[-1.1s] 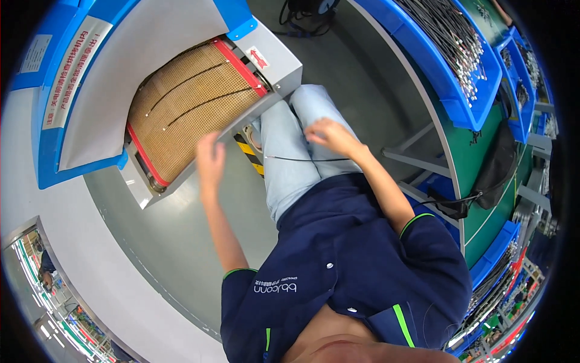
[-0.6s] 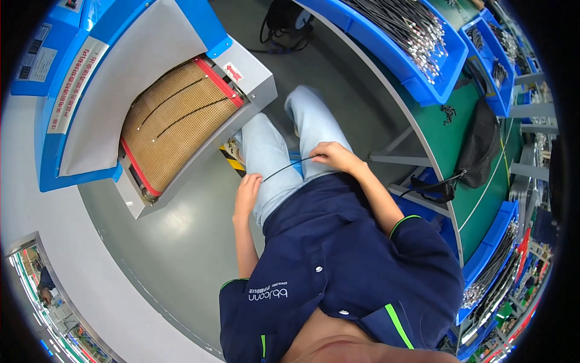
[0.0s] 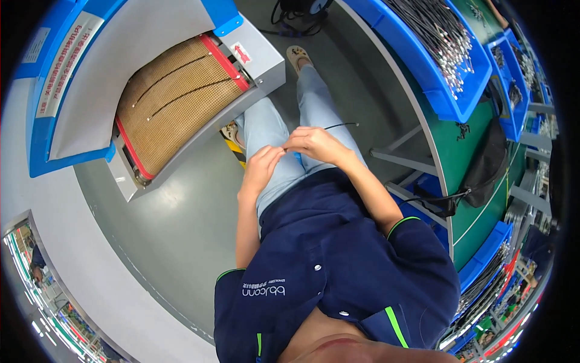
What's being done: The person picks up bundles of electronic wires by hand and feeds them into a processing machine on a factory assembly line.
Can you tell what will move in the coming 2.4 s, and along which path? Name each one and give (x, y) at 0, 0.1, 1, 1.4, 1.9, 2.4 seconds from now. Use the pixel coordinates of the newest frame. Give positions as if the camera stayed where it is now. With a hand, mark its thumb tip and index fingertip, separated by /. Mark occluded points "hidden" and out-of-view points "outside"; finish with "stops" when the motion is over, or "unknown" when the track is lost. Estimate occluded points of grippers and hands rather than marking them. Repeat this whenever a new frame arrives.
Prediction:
thin black cable with metal connectors: (326, 128) (322, 123) (290, 72) (294, 76) (264, 79) (262, 74)
left hand: (283, 155)/(282, 149) (275, 144)/(276, 140) (250, 96)/(248, 91) (251, 100)/(249, 95) (224, 108)/(222, 104) (216, 113)/(214, 110)
right hand: (291, 149)/(286, 144) (284, 140)/(282, 135) (257, 92)/(256, 89) (260, 94)/(260, 92) (292, 79)/(291, 76) (302, 71)/(301, 68)

